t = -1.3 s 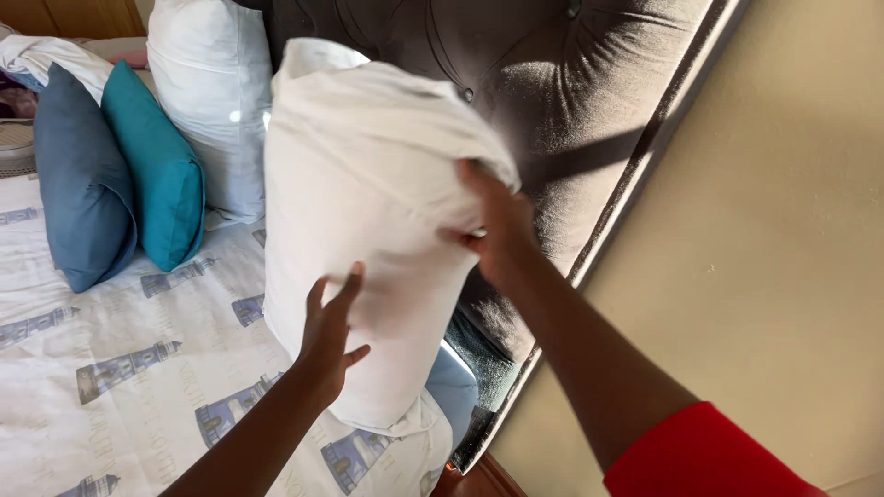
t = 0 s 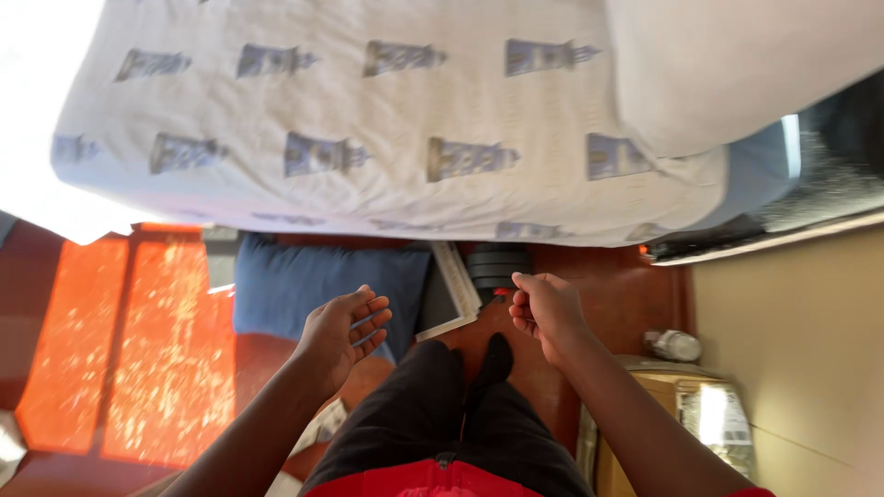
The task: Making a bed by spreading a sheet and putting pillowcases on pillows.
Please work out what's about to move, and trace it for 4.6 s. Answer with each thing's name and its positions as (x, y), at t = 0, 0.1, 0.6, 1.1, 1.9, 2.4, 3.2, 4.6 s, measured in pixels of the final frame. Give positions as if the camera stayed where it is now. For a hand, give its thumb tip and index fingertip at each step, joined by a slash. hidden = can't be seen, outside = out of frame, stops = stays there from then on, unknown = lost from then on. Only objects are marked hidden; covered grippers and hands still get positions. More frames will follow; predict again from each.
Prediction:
slate blue pillow: (326, 286) (326, 286) (326, 286) (323, 296) (205, 354) (104, 284) outside hidden
left hand: (364, 289)/(372, 296) (334, 303)/(345, 311) (312, 329)/(325, 334) (306, 341)/(317, 350) (133, 416)/(154, 397) (156, 439)/(175, 424) (565, 82)/(541, 88) outside
right hand: (519, 275)/(524, 289) (487, 289)/(489, 302) (407, 314)/(409, 323) (382, 329)/(388, 336) (191, 252)/(256, 222) (26, 224)/(42, 172) (616, 46)/outside outside

